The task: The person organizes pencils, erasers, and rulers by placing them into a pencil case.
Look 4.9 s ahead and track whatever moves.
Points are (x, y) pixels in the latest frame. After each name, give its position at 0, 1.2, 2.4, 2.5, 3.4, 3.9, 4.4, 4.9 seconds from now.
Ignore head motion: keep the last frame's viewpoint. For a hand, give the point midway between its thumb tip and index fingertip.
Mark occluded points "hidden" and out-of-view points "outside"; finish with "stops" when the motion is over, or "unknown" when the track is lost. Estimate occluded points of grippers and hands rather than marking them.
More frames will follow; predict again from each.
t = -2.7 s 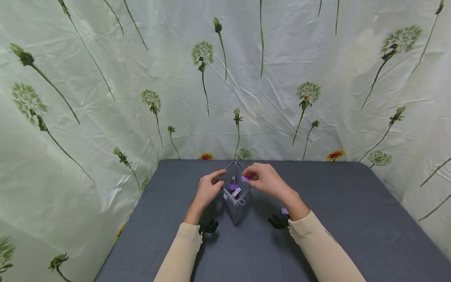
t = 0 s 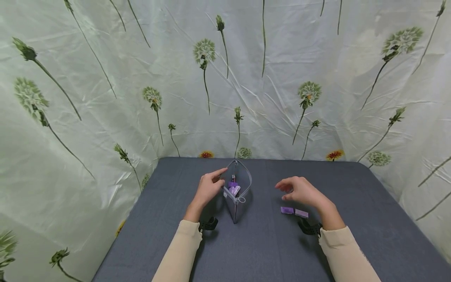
small purple eraser: (287, 210) (286, 209) (280, 201) (280, 200) (272, 196) (269, 193) (263, 189) (250, 183)
left hand: (223, 175) (222, 175) (222, 175) (222, 175) (223, 182) (220, 184) stops
right hand: (278, 195) (283, 211) (279, 203) (278, 202) (270, 200) (266, 197) (260, 192) (248, 186)

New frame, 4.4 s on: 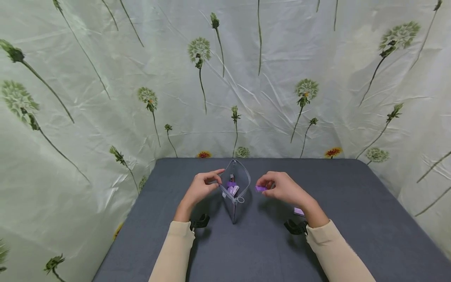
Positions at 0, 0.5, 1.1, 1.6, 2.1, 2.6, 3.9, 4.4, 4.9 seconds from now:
small purple eraser: (261, 189) (248, 184) (237, 184) (234, 189) hidden hidden hidden hidden hidden
right hand: (258, 192) (246, 186) (236, 186) (234, 188) (244, 183) (261, 191) (295, 216) stops

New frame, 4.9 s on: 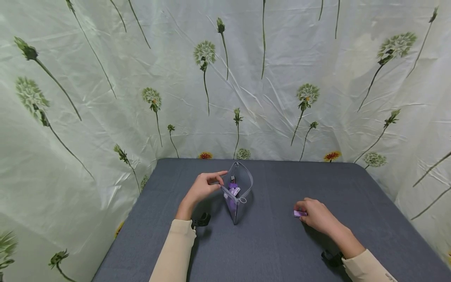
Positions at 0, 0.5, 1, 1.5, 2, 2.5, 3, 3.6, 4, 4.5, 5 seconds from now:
light purple eraser: (300, 213) (299, 214) (297, 214) (289, 208) (278, 193) (262, 183) (249, 182) (236, 192) (236, 192) (236, 192) hidden
right hand: (297, 216) (296, 217) (294, 216) (286, 210) (273, 197) (258, 186) (244, 185) (239, 186) (242, 181) (252, 182) (264, 184)

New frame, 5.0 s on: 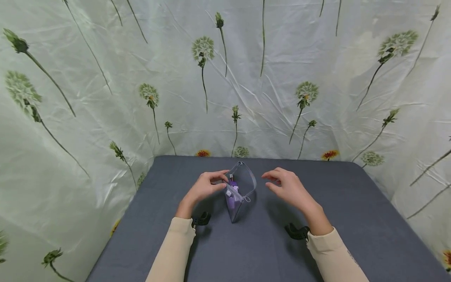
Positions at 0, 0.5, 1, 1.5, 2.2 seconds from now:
translucent mesh zipper pencil case: (240, 192) (245, 195) (248, 197) stops
left hand: (225, 185) (238, 186) (247, 188) (253, 193) (251, 202)
right hand: (263, 183) (275, 194) (282, 201) (287, 204) (290, 208)

